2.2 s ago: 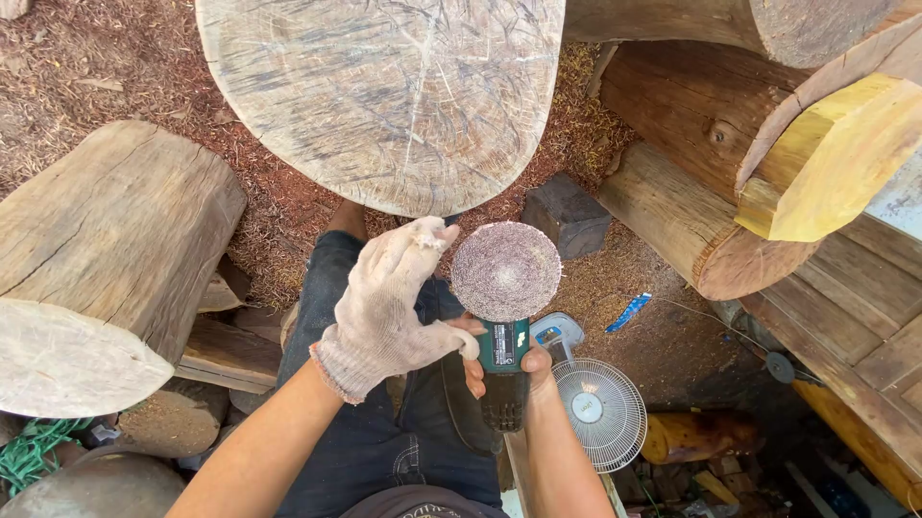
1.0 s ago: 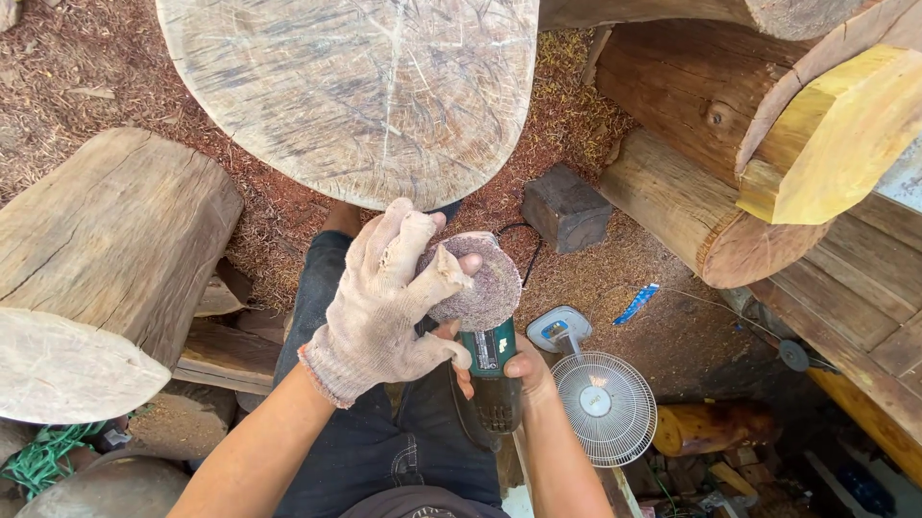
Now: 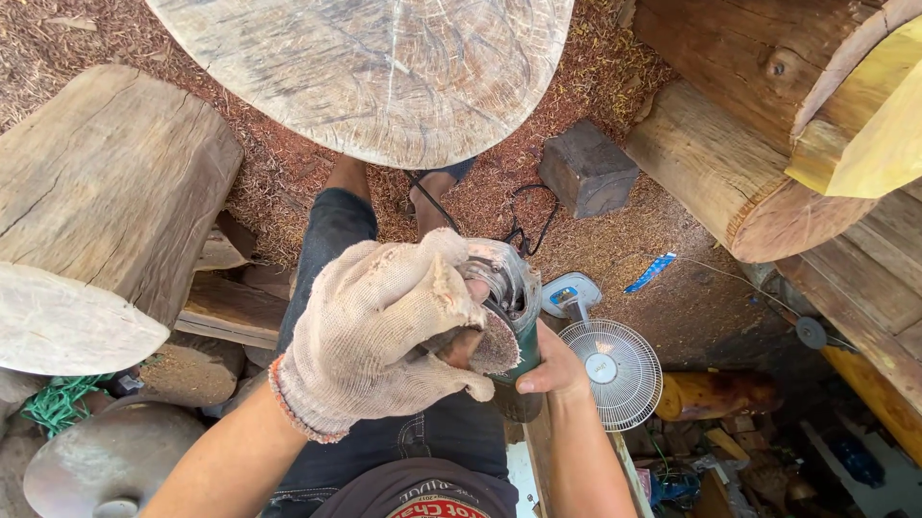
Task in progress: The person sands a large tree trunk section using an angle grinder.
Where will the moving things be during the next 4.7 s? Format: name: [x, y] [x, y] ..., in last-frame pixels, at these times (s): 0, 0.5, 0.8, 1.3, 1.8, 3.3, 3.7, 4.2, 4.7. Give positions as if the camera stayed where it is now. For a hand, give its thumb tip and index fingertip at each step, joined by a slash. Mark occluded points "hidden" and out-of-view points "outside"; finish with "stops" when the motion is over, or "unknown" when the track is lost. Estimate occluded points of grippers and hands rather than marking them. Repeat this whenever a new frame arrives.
green Makita angle grinder: [514, 334] [508, 331] [507, 333] [503, 336] [487, 262] [381, 96] [390, 88] [399, 114] [300, 106]
left hand: [474, 403]/[479, 291] [483, 403]/[481, 304] [476, 389]/[476, 297] [475, 386]/[473, 313] [450, 310]/[431, 242] [355, 93]/[394, 93] [369, 76]/[415, 82] [361, 106]/[418, 106] [249, 121]/[347, 122]
right hand: [523, 382]/[482, 306] [517, 386]/[468, 332] [515, 386]/[469, 320] [508, 384]/[470, 312] [448, 322]/[486, 256] [373, 205]/[430, 150] [386, 193]/[444, 137] [399, 211]/[456, 149] [325, 216]/[390, 131]

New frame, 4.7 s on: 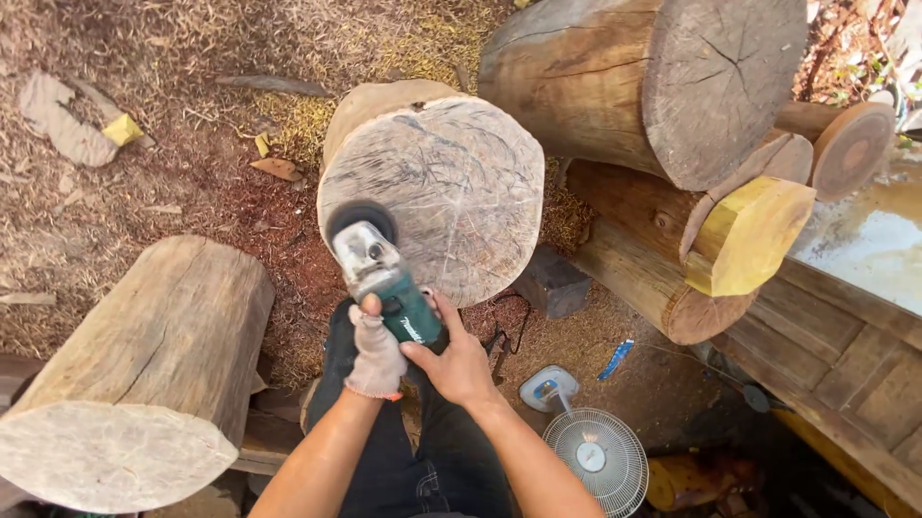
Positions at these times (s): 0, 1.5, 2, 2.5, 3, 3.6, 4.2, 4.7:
green Makita angle grinder: [389, 285] [422, 236] [401, 224] [359, 239] [365, 253] [374, 224] [350, 224] [410, 210]
left hand: [371, 301]/[414, 290] [402, 238]/[430, 225] [390, 236]/[407, 240] [346, 247]/[372, 241] [355, 260]/[377, 249] [353, 229]/[388, 226] [330, 230]/[364, 220] [396, 210]/[418, 217]
right hand: [405, 349]/[438, 291] [442, 293]/[464, 246] [414, 285]/[436, 236] [376, 299]/[398, 243] [381, 309]/[395, 256] [383, 297]/[416, 232] [371, 292]/[401, 230] [407, 275]/[445, 229]

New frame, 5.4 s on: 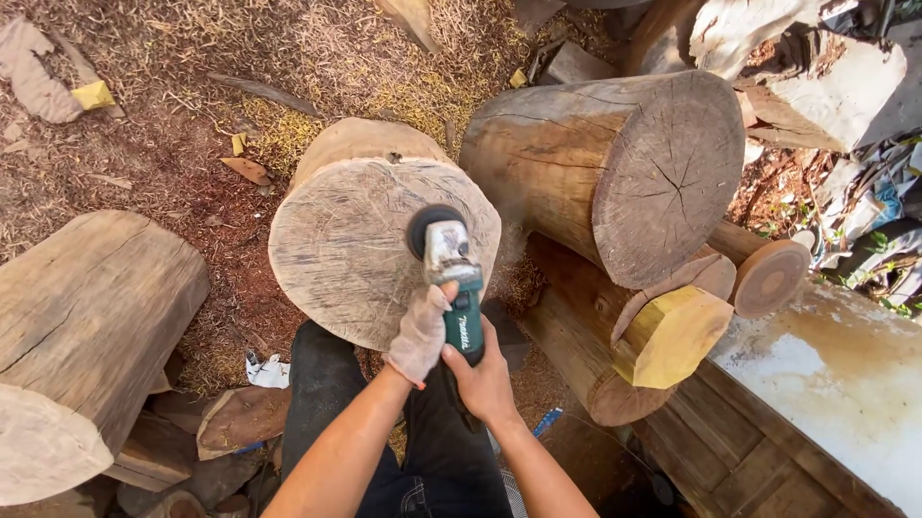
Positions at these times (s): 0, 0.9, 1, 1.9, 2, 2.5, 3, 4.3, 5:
green Makita angle grinder: [455, 288] [461, 259] [466, 270] [447, 252] [409, 245] [443, 268] [453, 286] [461, 302] [463, 278]
left hand: [451, 285]/[467, 282] [453, 253]/[466, 262] [462, 268]/[478, 270] [449, 251]/[457, 235] [390, 241]/[412, 232] [439, 257]/[441, 250] [449, 273]/[450, 280] [460, 293]/[457, 285] [461, 271]/[458, 263]
right hand: [444, 348]/[477, 313] [449, 319]/[481, 287] [453, 332]/[485, 300] [434, 315]/[470, 281] [405, 312]/[447, 268] [425, 323]/[460, 292] [439, 339]/[471, 320] [451, 352]/[480, 326] [452, 330]/[482, 307]

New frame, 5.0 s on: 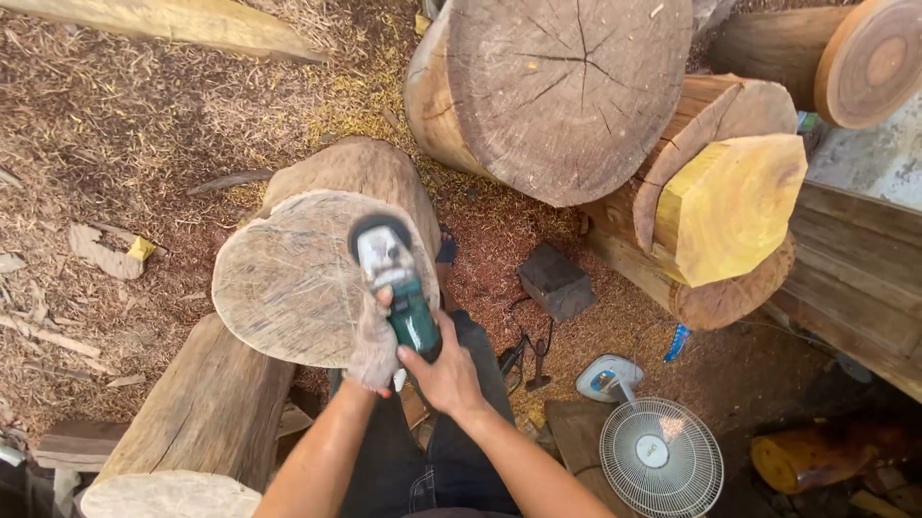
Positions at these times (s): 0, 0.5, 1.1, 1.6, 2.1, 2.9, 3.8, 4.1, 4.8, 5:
green Makita angle grinder: [401, 292] [384, 299] [398, 271] [388, 268] [386, 265] [360, 264] [340, 260] [408, 273] [463, 380] [467, 346]
left hand: [387, 289]/[399, 274] [370, 297]/[389, 282] [387, 271]/[407, 266] [373, 264]/[394, 258] [377, 261]/[395, 256] [347, 261]/[368, 252] [320, 257]/[352, 256] [402, 267]/[419, 266] [459, 382]/[470, 375] [460, 340]/[471, 336]
right hand: [401, 351]/[440, 308] [391, 357]/[427, 310] [398, 333]/[431, 294] [388, 330]/[421, 288] [383, 328]/[418, 288] [360, 328]/[399, 281] [346, 324]/[385, 278] [399, 333]/[431, 301] [454, 434]/[482, 397] [459, 400]/[485, 364]

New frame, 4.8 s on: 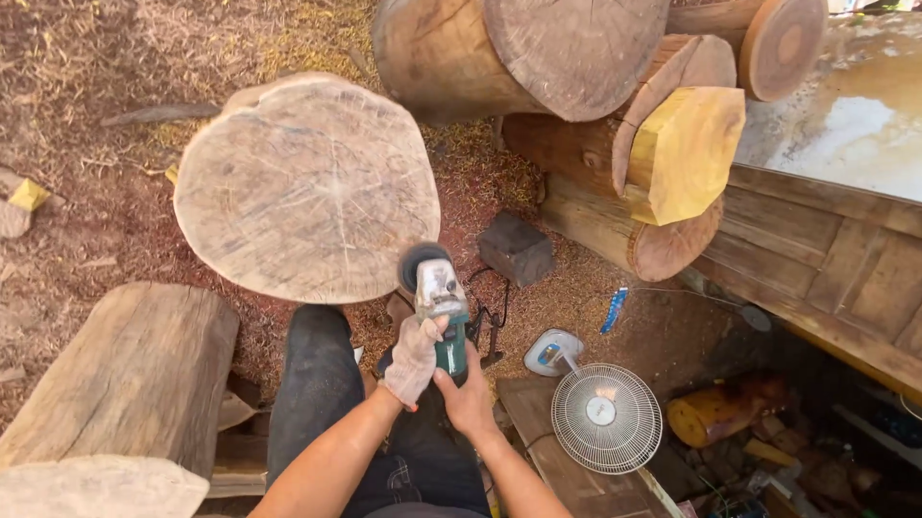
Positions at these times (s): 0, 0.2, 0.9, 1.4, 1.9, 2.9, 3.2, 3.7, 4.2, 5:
green Makita angle grinder: [445, 319] [449, 284] [450, 309] [338, 360] [374, 347] [367, 342] [357, 347] [327, 356] [350, 346] [408, 322]
left hand: [442, 318]/[451, 317] [444, 277]/[452, 278] [445, 308]/[452, 304] [323, 370]/[355, 345] [362, 352]/[383, 332] [353, 353]/[376, 324] [333, 364]/[364, 328] [300, 373]/[336, 337] [336, 355]/[363, 335] [412, 324]/[413, 328]
right hand: [438, 371]/[464, 337] [443, 336]/[468, 303] [453, 360]/[471, 320] [358, 409]/[379, 349] [383, 398]/[398, 348] [381, 393]/[397, 339] [370, 397]/[388, 341] [348, 404]/[368, 345] [359, 398]/[381, 344] [397, 377]/[432, 348]

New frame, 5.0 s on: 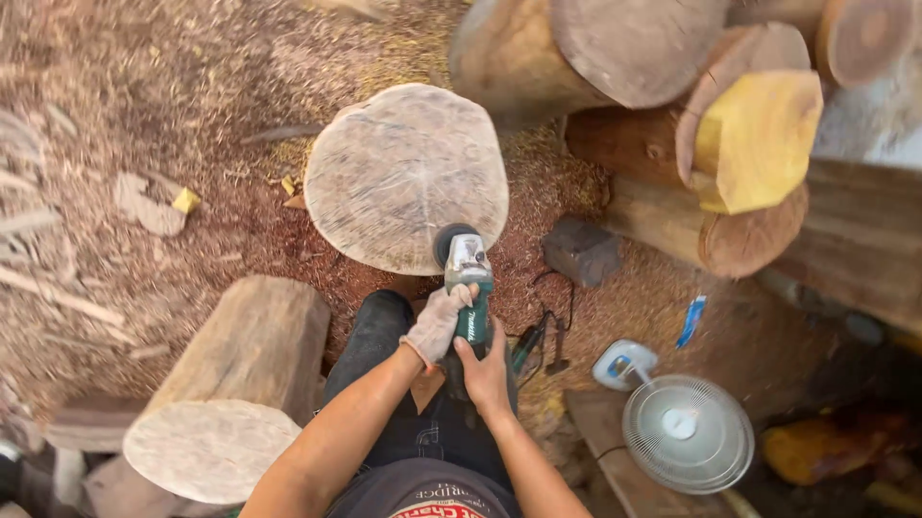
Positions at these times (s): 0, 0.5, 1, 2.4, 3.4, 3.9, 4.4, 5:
green Makita angle grinder: [470, 288] [419, 261] [342, 282] [486, 287] [476, 291] [457, 271] [447, 269] [452, 265]
left hand: [474, 288]/[474, 294] [417, 248]/[425, 256] [331, 274]/[352, 267] [496, 271]/[495, 287] [485, 286]/[477, 302] [464, 264]/[462, 276] [448, 264]/[451, 273] [452, 261]/[453, 270]
right hand: [459, 340]/[494, 316] [411, 312]/[439, 285] [319, 347]/[377, 297] [475, 319]/[496, 303] [462, 330]/[491, 307] [443, 312]/[476, 287] stops

